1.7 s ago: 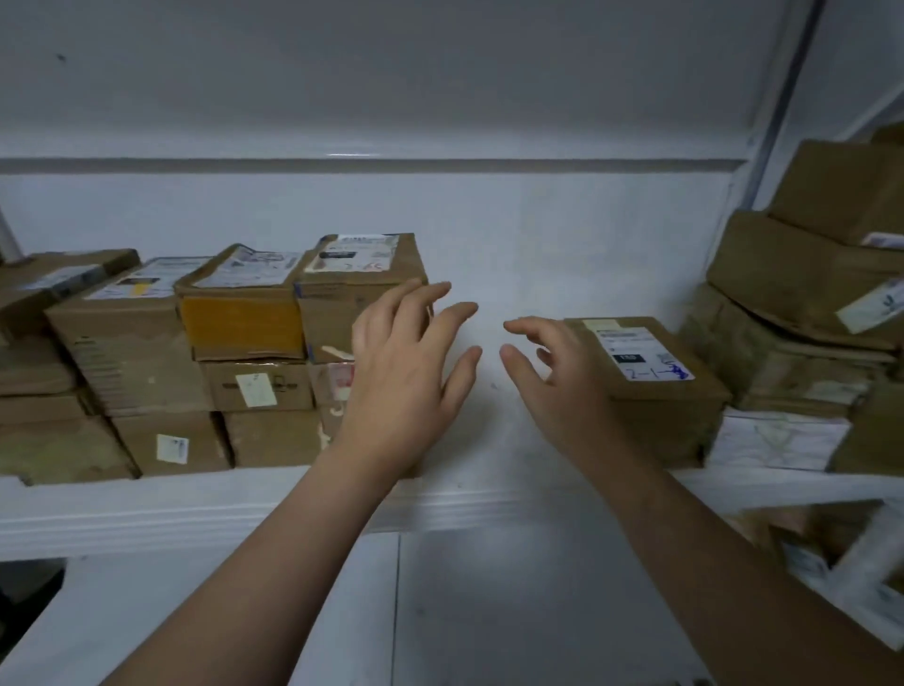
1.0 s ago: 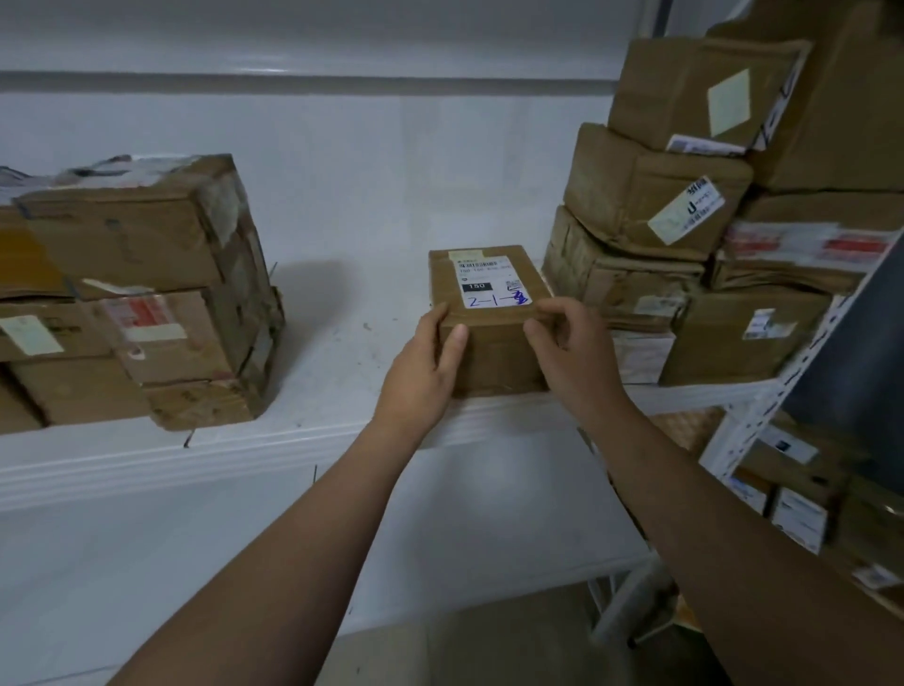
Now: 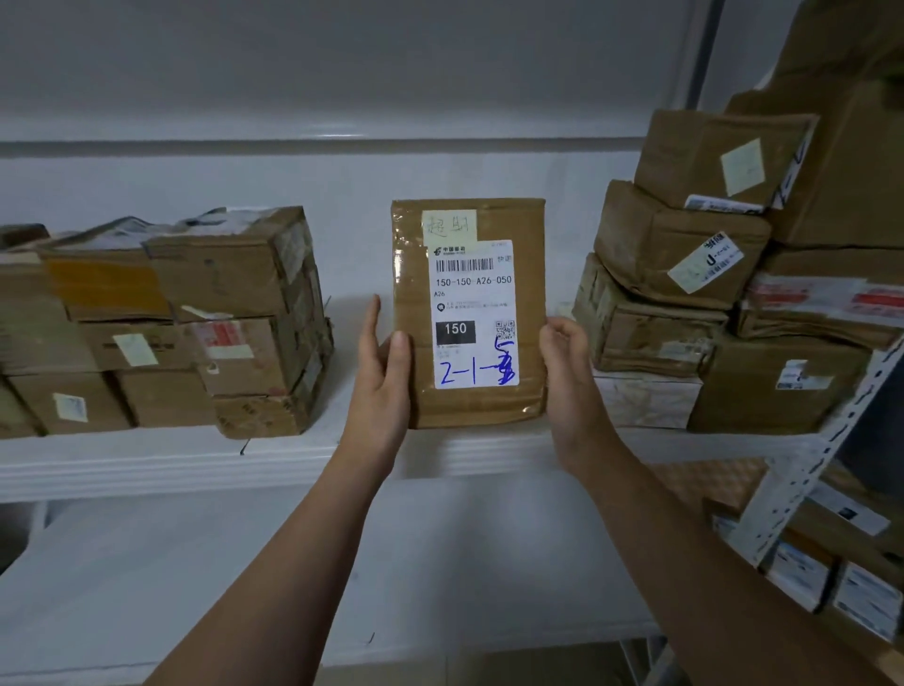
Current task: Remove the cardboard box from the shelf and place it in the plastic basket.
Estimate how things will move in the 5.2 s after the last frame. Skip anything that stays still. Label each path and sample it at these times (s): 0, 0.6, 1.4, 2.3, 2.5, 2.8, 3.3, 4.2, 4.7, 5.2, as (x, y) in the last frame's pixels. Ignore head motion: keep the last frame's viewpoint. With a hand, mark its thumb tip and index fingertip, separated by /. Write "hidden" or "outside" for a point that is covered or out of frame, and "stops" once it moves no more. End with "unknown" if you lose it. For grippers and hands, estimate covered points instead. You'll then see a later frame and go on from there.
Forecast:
brown box with 150 label marked 2-1-5: (469, 313) (466, 335) (466, 424) hidden hidden hidden hidden hidden hidden hidden
left hand: (404, 328)/(390, 297) (392, 357)/(392, 319) (372, 449)/(378, 400) unknown
right hand: (537, 332)/(534, 319) (528, 345)/(522, 313) (524, 457)/(537, 418) unknown

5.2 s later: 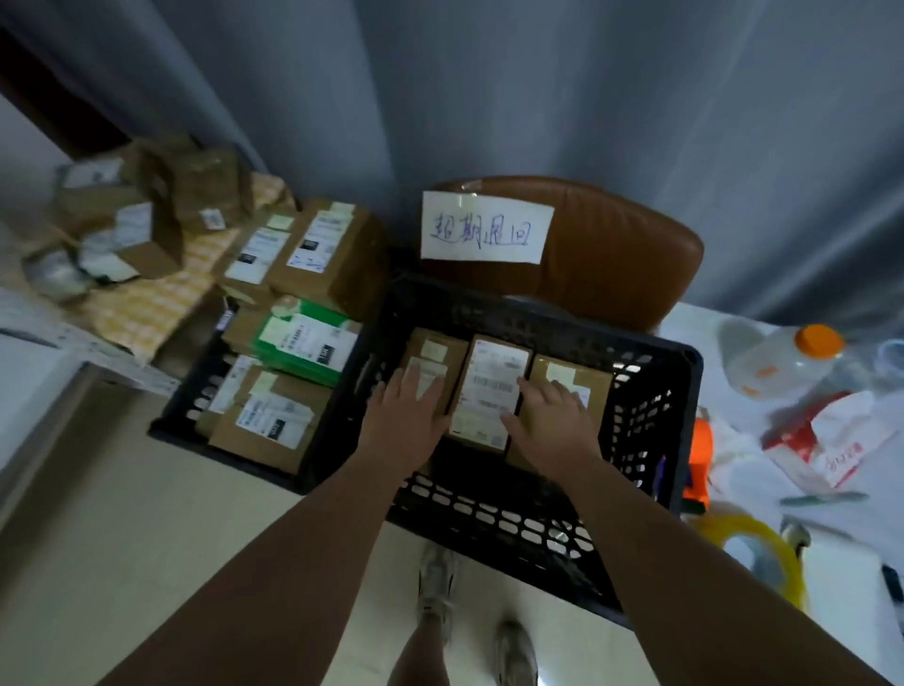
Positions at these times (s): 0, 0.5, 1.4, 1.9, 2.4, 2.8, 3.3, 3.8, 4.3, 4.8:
left hand: (447, 410)/(439, 366) (104, 369)/(32, 286) unknown
right hand: (504, 406)/(520, 372) (212, 323)/(252, 273) unknown

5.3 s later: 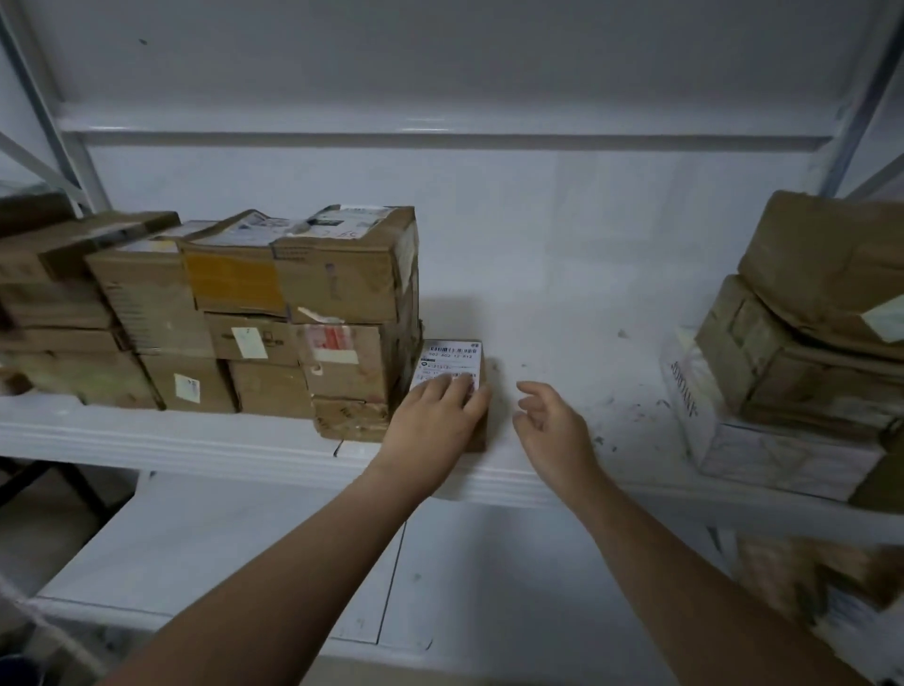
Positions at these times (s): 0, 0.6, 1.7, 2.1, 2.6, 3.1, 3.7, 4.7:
small brown box with red-marked 602 label: (449, 385) (434, 370) stops
brown box with blue-cornered label: (833, 276) (833, 276) (867, 271) (862, 200) (802, 182) (815, 154) (770, 223) (666, 263)
left hand: (446, 433)/(468, 399) (446, 415)/(452, 377) (872, 311)/(867, 236) outside/(822, 209) (846, 224)/(729, 205) (754, 214)/(766, 168) (745, 259)/(729, 205) (634, 303)/(595, 247)
right hand: (519, 417)/(516, 388) (520, 396)/(520, 364) outside outside outside (887, 259)/outside (890, 271)/outside (734, 309)/(783, 268)

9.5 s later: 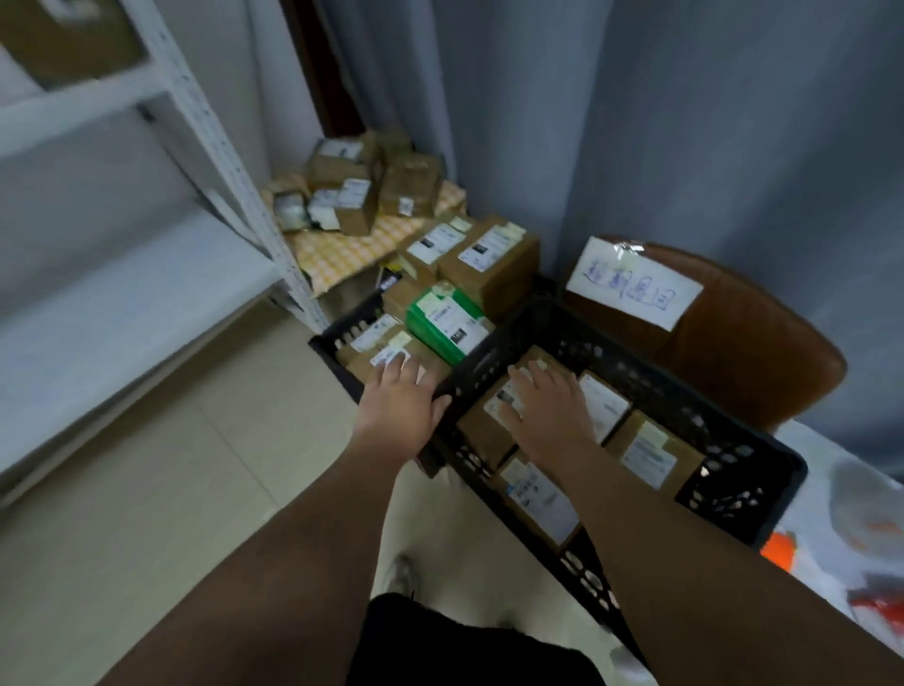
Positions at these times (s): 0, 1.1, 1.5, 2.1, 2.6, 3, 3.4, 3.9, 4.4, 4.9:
left hand: (446, 389)/(435, 352) outside outside outside outside outside outside outside outside outside
right hand: (502, 394)/(513, 359) outside outside outside outside outside outside outside outside outside

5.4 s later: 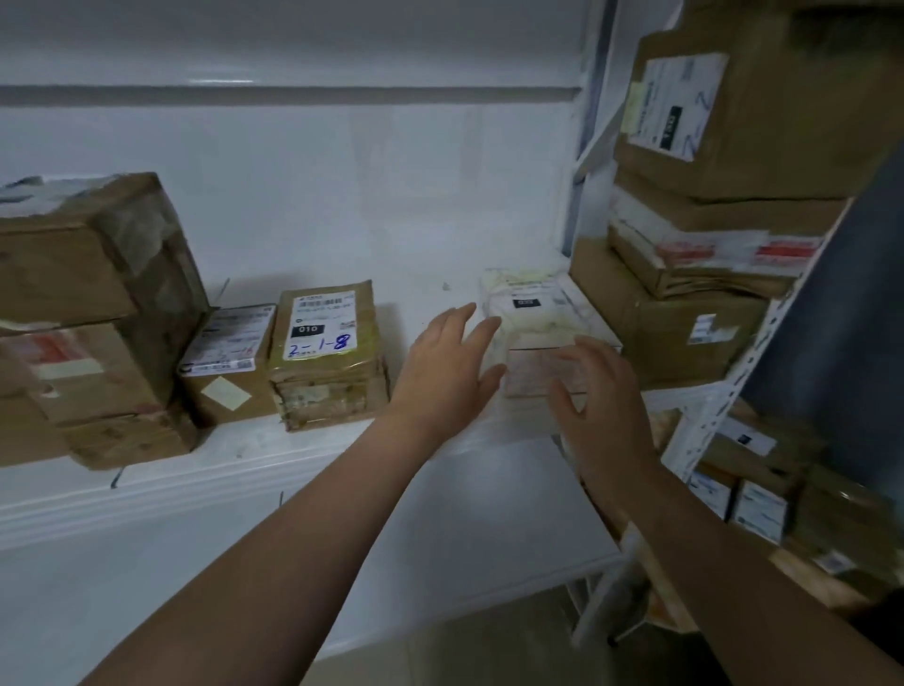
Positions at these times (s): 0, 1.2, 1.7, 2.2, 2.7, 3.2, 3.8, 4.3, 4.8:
white wrapped box with 032 label: (545, 328) (517, 378) (511, 393) (514, 413) (523, 566) outside hidden hidden outside
left hand: (499, 364)/(490, 315) (487, 416)/(476, 374) (447, 392)/(434, 365) (446, 406)/(436, 373) (506, 628)/(448, 492) outside unknown
right hand: (551, 376)/(555, 358) (558, 374)/(566, 383) (569, 400)/(571, 360) (572, 423)/(579, 380) (604, 587)/(608, 528) outside unknown

